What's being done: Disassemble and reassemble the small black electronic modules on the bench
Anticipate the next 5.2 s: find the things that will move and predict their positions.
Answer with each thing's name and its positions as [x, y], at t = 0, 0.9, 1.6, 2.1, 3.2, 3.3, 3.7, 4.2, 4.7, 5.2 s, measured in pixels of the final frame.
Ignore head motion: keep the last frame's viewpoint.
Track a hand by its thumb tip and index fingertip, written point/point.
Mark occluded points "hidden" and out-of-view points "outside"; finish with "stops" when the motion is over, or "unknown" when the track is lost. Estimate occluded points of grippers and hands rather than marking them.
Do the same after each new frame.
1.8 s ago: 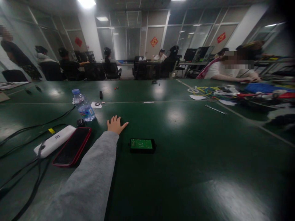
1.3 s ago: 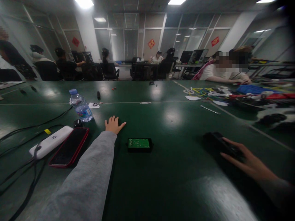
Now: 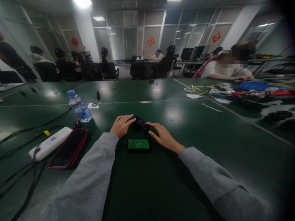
black plastic module cover: [142, 125] [141, 124] [139, 124] [138, 125] [138, 126] [138, 126] [138, 125] [138, 125] [138, 125] [135, 123]
left hand: [128, 124]/[135, 119] [127, 124]/[135, 119] [136, 127]/[134, 117] [138, 132]/[136, 118] [139, 132]/[136, 119] [139, 134]/[137, 118] [139, 135]/[136, 117] unknown
right hand: [150, 132]/[147, 123] [152, 132]/[147, 125] [152, 134]/[145, 126] [151, 134]/[144, 126] [152, 134]/[144, 127] [152, 133]/[144, 126] [152, 133]/[144, 127] [151, 134]/[144, 127] [145, 142]/[141, 133] [140, 151]/[136, 140]

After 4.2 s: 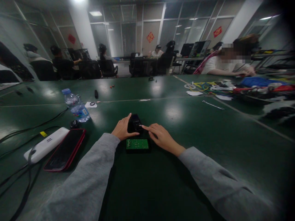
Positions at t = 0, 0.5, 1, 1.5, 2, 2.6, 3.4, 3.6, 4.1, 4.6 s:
green circuit board with small screen: [137, 144] [137, 144] [137, 144] [139, 140] [139, 140] [146, 131] [148, 124] [149, 122] [149, 121] [150, 119]
black plastic module cover: [138, 148] [138, 148] [137, 147] [139, 143] [139, 143] [146, 134] [148, 126] [148, 124] [148, 123] [149, 122]
black plastic module cover: [136, 124] [136, 124] [134, 122] stops
right hand: [150, 133]/[143, 126] [144, 142]/[139, 132] [139, 152]/[134, 140] [140, 147]/[136, 137] [140, 147]/[137, 138] [146, 136]/[147, 130] [150, 132]/[148, 122] [150, 130]/[151, 123] [151, 129]/[151, 119] [152, 128]/[151, 121]

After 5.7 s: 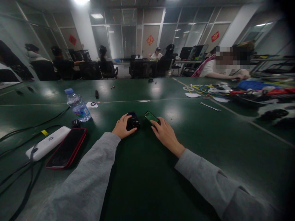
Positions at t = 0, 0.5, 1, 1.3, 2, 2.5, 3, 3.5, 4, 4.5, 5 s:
black plastic module cover: [152, 119] [151, 120] [153, 120] [153, 120] [147, 121] [146, 122] [149, 116] [149, 116] [149, 117] [152, 116] [154, 114]
right hand: [154, 127]/[152, 121] [154, 128]/[149, 125] [155, 126]/[158, 118] [155, 127]/[158, 119] [154, 131]/[147, 120] [148, 133]/[145, 122] [149, 123]/[148, 115] [149, 124]/[149, 115] [151, 124]/[151, 114] [152, 122]/[153, 113] [154, 120]/[156, 111]

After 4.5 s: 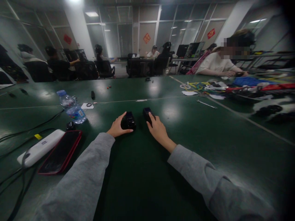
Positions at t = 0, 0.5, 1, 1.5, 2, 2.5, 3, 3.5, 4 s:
black plastic module cover: [148, 116] [150, 114] [140, 117] [140, 118] stops
black plastic module cover: [129, 121] [129, 121] [129, 121] [128, 120] [115, 120] [119, 122] stops
left hand: [131, 131]/[126, 112] [132, 130]/[127, 112] [132, 130]/[127, 113] [132, 129]/[126, 112] [119, 128]/[115, 113] [114, 120]/[111, 111] [118, 128]/[115, 113] stops
right hand: [148, 122]/[149, 113] [150, 120]/[152, 110] [140, 124]/[141, 115] [143, 121]/[144, 113] [147, 119]/[147, 113] [150, 119]/[148, 115] [135, 133]/[131, 126] [135, 131]/[133, 119] [143, 123]/[141, 117]

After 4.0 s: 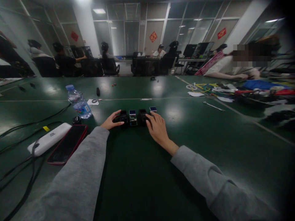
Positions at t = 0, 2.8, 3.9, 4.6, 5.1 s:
green circuit board with small screen: [154, 113] outside hidden hidden hidden
left hand: [122, 123]/[121, 110] [117, 118]/[119, 114] stops

